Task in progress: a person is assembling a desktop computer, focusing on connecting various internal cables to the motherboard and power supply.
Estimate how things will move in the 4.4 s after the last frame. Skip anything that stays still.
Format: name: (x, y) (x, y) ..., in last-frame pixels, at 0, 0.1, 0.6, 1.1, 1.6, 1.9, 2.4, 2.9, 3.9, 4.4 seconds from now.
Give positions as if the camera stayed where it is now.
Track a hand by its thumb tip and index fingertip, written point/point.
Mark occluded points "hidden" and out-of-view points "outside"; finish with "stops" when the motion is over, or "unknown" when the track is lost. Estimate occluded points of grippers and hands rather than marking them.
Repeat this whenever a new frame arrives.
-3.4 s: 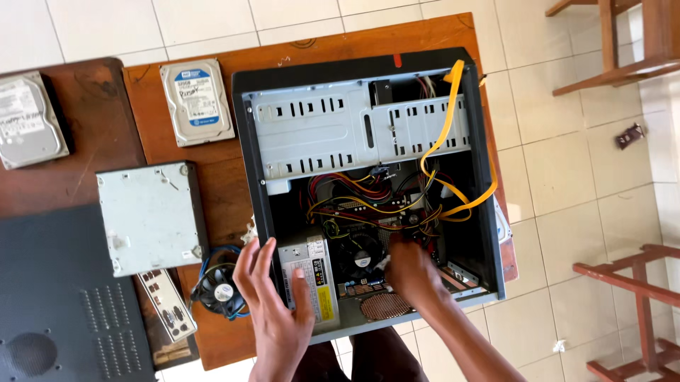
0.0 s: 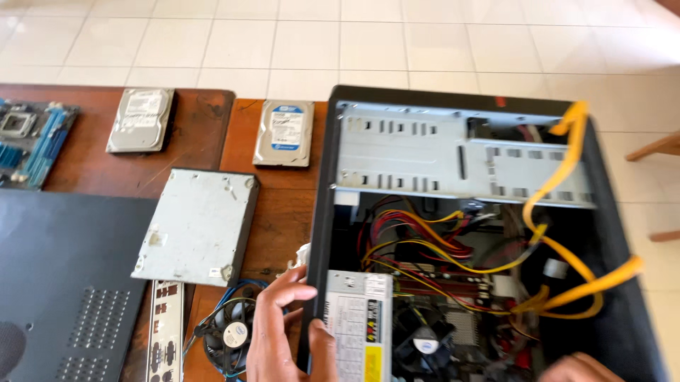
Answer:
crumpled white tissue: hidden outside outside outside outside (508, 348) hidden hidden outside hidden
left hand: (309, 335)/(313, 301) (303, 335)/(304, 288) (309, 327)/(313, 271) (314, 326)/(316, 263) (316, 325)/(317, 264) (315, 326)/(316, 262) (315, 322)/(313, 260) (316, 322)/(320, 265) (536, 345)/(550, 345) (533, 352)/(515, 357)

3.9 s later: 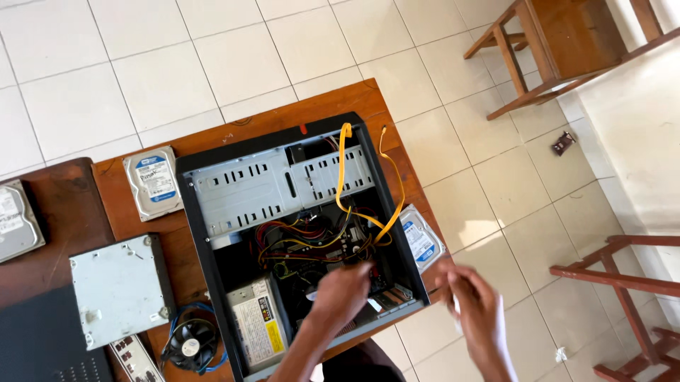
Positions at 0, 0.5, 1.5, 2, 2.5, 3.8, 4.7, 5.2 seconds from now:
bundle of multicolored power cables: (303, 244) (303, 244) (303, 244) (303, 244) (307, 246) (315, 253) (311, 260) (287, 241)
left hand: (361, 278)/(370, 274) (381, 268)/(370, 277) (384, 262)/(378, 267) (378, 272)/(362, 276) (389, 283)/(372, 283) (310, 292)/(319, 288) (358, 306)/(360, 300) (307, 281)/(311, 256)
right hand: (450, 280)/(440, 271) (436, 338)/(425, 331) (427, 343)/(416, 334) (419, 334)/(410, 326) (435, 306)/(427, 298) (392, 300)/(388, 288) (375, 358)/(365, 353) (403, 354)/(387, 350)

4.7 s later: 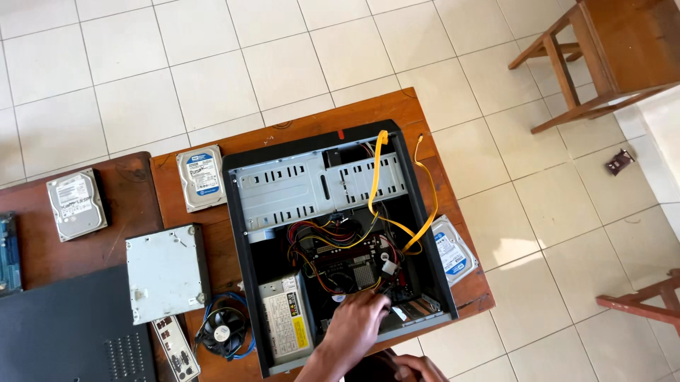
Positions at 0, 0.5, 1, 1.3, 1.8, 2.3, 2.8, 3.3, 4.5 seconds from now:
bundle of multicolored power cables: (340, 260) (315, 240) (308, 237) (310, 239) (312, 237) (327, 257) (321, 265) (323, 264) (331, 279)
left hand: (383, 311)/(385, 305) (333, 281)/(339, 257) (323, 267)/(327, 245) (320, 269)/(326, 247) (318, 264)/(320, 244) (367, 300)/(376, 283) (369, 306)/(373, 295) (367, 307)/(370, 294) (383, 326)/(392, 313)
right hand: (397, 365)/(388, 359) (427, 364)/(410, 358) (411, 330)/(405, 318) (378, 278)/(367, 263) (361, 246)/(358, 243) (354, 246)/(363, 244) (352, 255)/(355, 248) (359, 257)/(354, 242) (349, 272)/(343, 270)

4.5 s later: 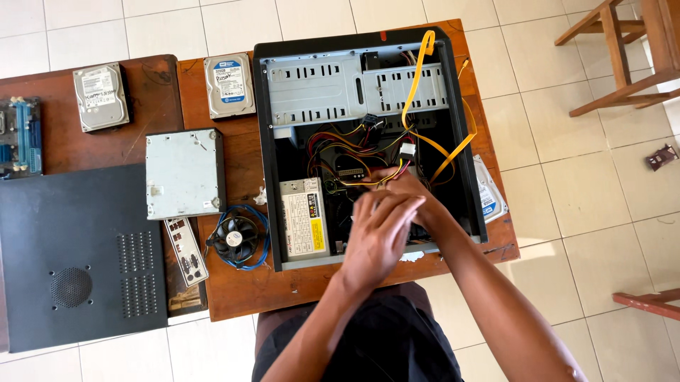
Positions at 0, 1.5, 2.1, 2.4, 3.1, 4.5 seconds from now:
bundle of multicolored power cables: (359, 164) (353, 161) (358, 152) (357, 158) (362, 173) (334, 123)
left hand: (411, 212)/(423, 199) (377, 214)/(378, 189) (369, 176)/(380, 165) (370, 186)/(376, 181) (384, 225)/(382, 214) (318, 115)/(319, 110)
right hand: (372, 187)/(365, 186) (382, 176)/(367, 175) (378, 178)/(370, 175) (378, 178)/(369, 174) (400, 211)/(405, 208) (379, 152)/(375, 154)

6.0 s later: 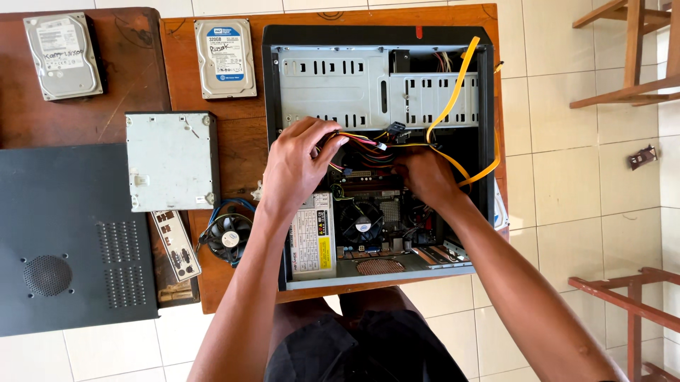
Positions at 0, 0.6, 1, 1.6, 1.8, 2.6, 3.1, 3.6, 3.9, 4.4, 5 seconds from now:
bundle of multicolored power cables: (359, 146) (356, 146) (357, 146) (357, 146) (356, 144) (356, 144) (356, 141) (360, 145) (365, 147) (368, 169) (367, 177)
crumpled white tissue: hidden hidden hidden hidden hidden (362, 195) (358, 191) (393, 218) (391, 225) (395, 220) (395, 230)
left hand: (342, 138)/(342, 132) (341, 138)/(342, 132) (341, 138)/(342, 132) (341, 138)/(341, 132) (341, 137)/(341, 131) (338, 136)/(338, 130) (336, 133)/(335, 129) (338, 134)/(337, 130) (339, 135)/(338, 131) (356, 193)/(361, 188) (372, 208)/(372, 211)
right hand: (398, 167)/(390, 167) (397, 168)/(392, 168) (395, 169)/(391, 170) (394, 169)/(391, 173) (395, 169)/(393, 174) (355, 171)/(352, 165) (364, 169)/(363, 172) (398, 192)/(390, 191) (393, 192)/(388, 191) (394, 185)/(391, 195) (396, 212)/(389, 207)

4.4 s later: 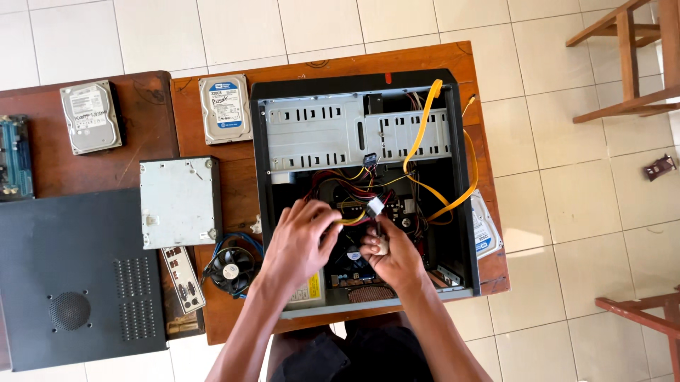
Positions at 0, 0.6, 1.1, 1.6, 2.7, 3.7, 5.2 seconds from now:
bundle of multicolored power cables: (345, 202) (348, 208) (368, 208) (369, 207) (354, 211) (357, 204) (356, 206)
crumpled white tissue: (380, 247) (382, 257) (379, 258) (383, 262) (395, 251) (400, 237) hidden
left hand: (336, 225)/(340, 220) (348, 239)/(349, 241) (368, 189)/(358, 187) (362, 188)/(355, 187) (325, 194)/(326, 195) (314, 191)/(319, 189) (325, 161)/(331, 161)
right hand: (378, 214)/(376, 223) (381, 239)/(375, 235) (377, 240)/(376, 237) (375, 242)/(376, 235) (384, 240)/(385, 227) (395, 211)/(381, 209) (394, 254)/(390, 256)

